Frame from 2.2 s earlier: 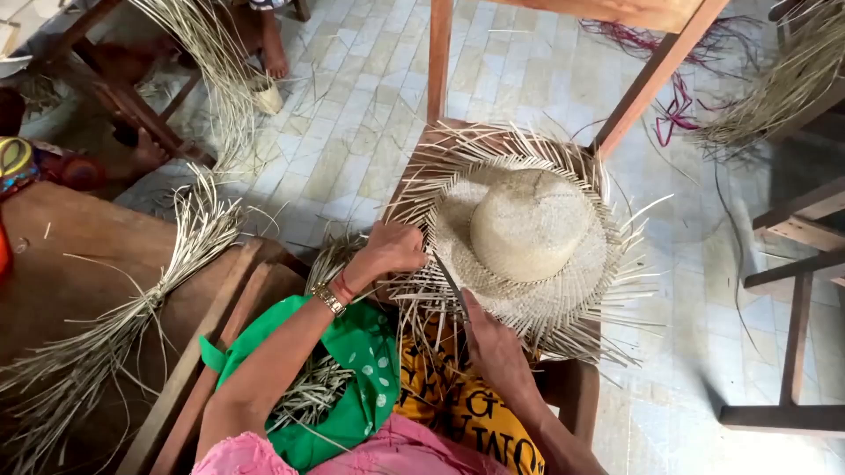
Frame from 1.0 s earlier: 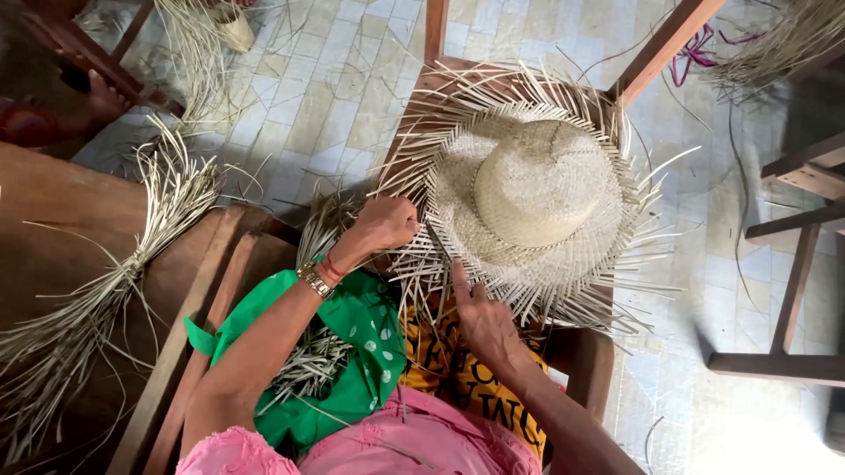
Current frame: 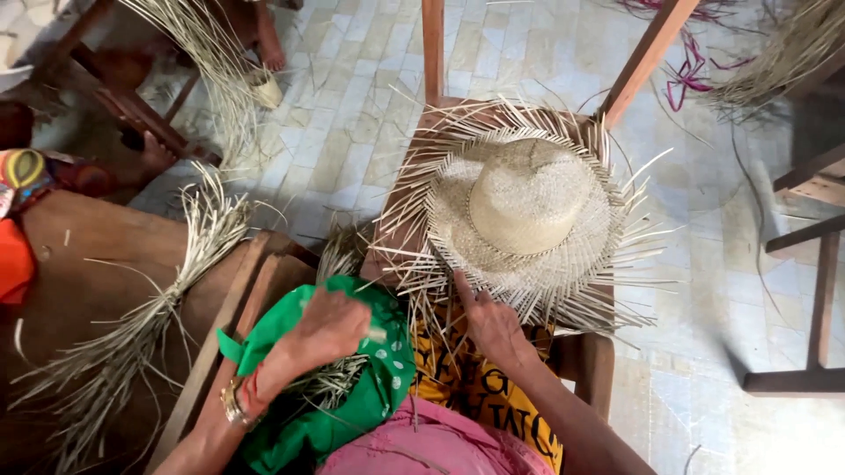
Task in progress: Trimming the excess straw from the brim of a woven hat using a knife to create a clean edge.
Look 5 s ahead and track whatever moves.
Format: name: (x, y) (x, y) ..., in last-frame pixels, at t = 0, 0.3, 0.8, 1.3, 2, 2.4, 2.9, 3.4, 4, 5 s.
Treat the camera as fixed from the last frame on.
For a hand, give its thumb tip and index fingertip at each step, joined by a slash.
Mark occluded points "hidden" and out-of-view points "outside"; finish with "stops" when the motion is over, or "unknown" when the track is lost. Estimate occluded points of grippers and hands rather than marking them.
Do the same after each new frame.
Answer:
woven straw hat: (523, 214) (523, 213) (519, 211) (520, 209) (517, 204) (516, 204) (509, 205) (514, 207) (512, 203) (511, 201)
knife with purple handle: (448, 268) (454, 265) (461, 271) (456, 272) (454, 274) (453, 272) (456, 276) (460, 276) (518, 259) (479, 291)
left hand: (364, 328)/(346, 334) (418, 272)/(425, 251) (419, 266)/(422, 254) (426, 270)/(418, 268) (431, 260)/(419, 271) (430, 262)/(421, 272) (448, 280)/(423, 275) (355, 334)/(340, 330) (458, 294)/(443, 278) (445, 289)/(437, 295)
right hand: (480, 314)/(461, 277) (481, 310)/(468, 275) (485, 316)/(476, 282) (493, 322)/(466, 284) (494, 321)/(466, 277) (504, 316)/(471, 281) (503, 302)/(473, 277) (491, 312)/(470, 281) (540, 295)/(533, 265) (523, 321)/(494, 293)

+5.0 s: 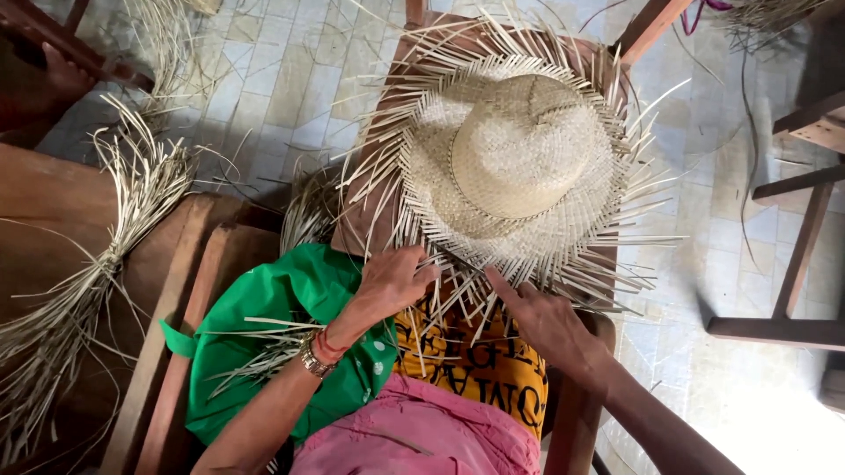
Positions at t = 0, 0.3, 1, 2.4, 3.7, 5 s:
knife with purple handle: (470, 268) (468, 267) (471, 269) (609, 96) (442, 247) (439, 246)
left hand: (431, 266)/(422, 270) (424, 259)/(420, 276) (442, 264)/(424, 284) (497, 151)/(461, 121) (406, 232)/(398, 223) (411, 223)/(402, 241)
right hand: (518, 301)/(488, 273) (520, 300)/(488, 271) (520, 299)/(487, 272) (606, 136)/(599, 129) (474, 283)/(457, 251) (476, 300)/(455, 258)

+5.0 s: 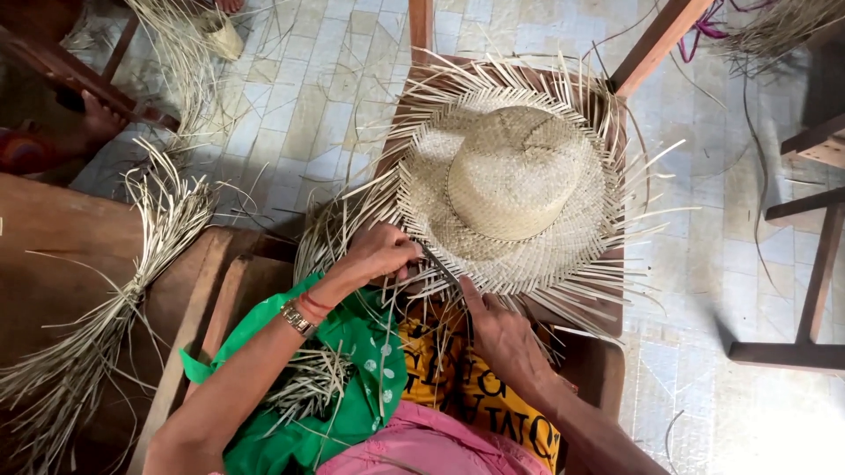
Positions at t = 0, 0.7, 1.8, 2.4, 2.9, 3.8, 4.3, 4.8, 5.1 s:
knife with purple handle: (446, 272) (443, 275) (438, 266) (446, 272) (485, 268) (466, 289) (460, 285) stops
left hand: (419, 251)/(410, 268) (412, 248)/(400, 260) (409, 248)/(396, 262) (396, 293)/(380, 313) (442, 299)/(422, 268) (424, 288)/(417, 288) (433, 287)/(423, 286) (430, 295)/(415, 298) (431, 282)/(415, 296)
right hand: (483, 325)/(462, 283) (479, 326)/(458, 284) (479, 312)/(455, 277) (480, 312)/(456, 280) (516, 310)/(506, 274) (517, 317)/(482, 292) (517, 314)/(480, 289) (513, 314)/(480, 287) (507, 310)/(479, 284)

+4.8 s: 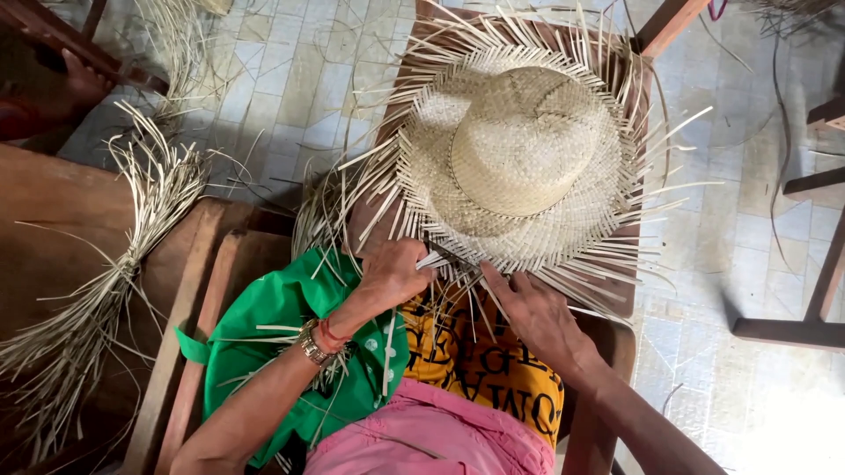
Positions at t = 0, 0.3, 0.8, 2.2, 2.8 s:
knife with purple handle: (463, 261) (461, 260) (462, 259) (520, 249) (501, 276)
left hand: (431, 271)/(416, 274) (432, 258)/(415, 273) (429, 259)/(417, 275) (456, 307)/(426, 286) (459, 314)/(457, 312)
right hand: (518, 293)/(484, 265) (512, 289)/(483, 262) (514, 288)/(486, 261) (539, 288)/(535, 260) (546, 297)/(511, 273)

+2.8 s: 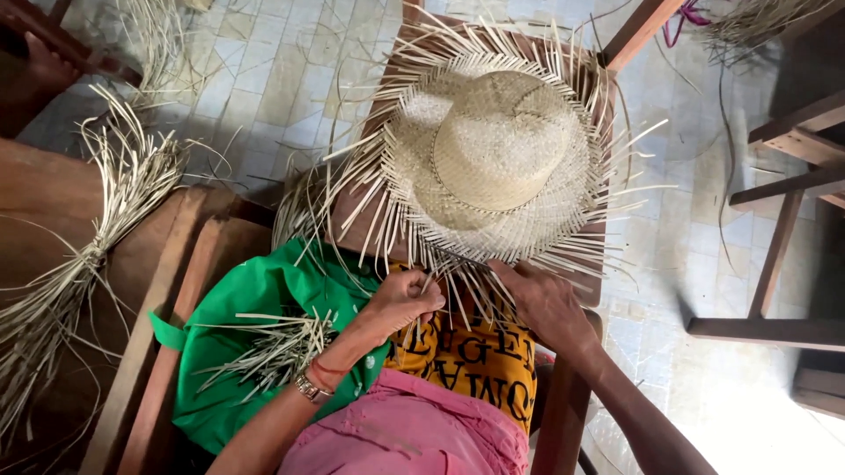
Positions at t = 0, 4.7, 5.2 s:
woven straw hat: (492, 158) (479, 167) (493, 184)
knife with purple handle: (481, 265) (571, 226) (571, 225)
left hand: (441, 301)/(439, 300) (470, 269)/(469, 261) (509, 284)/(513, 268)
right hand: (522, 284)/(490, 262) (549, 255)/(540, 253) (551, 256)/(544, 259)

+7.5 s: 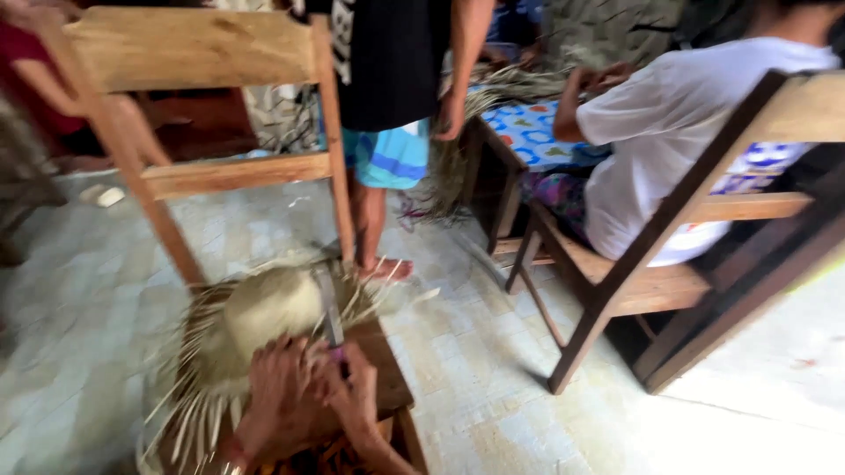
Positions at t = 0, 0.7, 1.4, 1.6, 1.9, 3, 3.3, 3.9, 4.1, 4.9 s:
woven straw hat: (268, 330) (271, 217) (252, 302) (246, 303) (242, 305) (251, 329) (256, 320) (264, 325) stops
knife with purple handle: (333, 325) (363, 340) (317, 336) (310, 339) (310, 340) (301, 342) (301, 343) (301, 343) (299, 345) (290, 350)
left hand: (304, 357)/(307, 345) (158, 204)/(137, 193) (203, 374)/(212, 390) (202, 390)/(204, 404) (166, 424)/(128, 433) (306, 368)/(297, 353) (309, 359)/(300, 362) (304, 357)/(298, 357) (310, 359)/(299, 362) (314, 374)/(302, 339)
right hand: (322, 357)/(324, 364) (350, 348)/(342, 342) (313, 364)/(308, 364) (311, 366)/(307, 363) (312, 367)/(308, 369) (303, 371)/(300, 368) (301, 371)/(307, 377) (304, 376)/(310, 379) (305, 377)/(310, 381) (296, 377)/(298, 383)

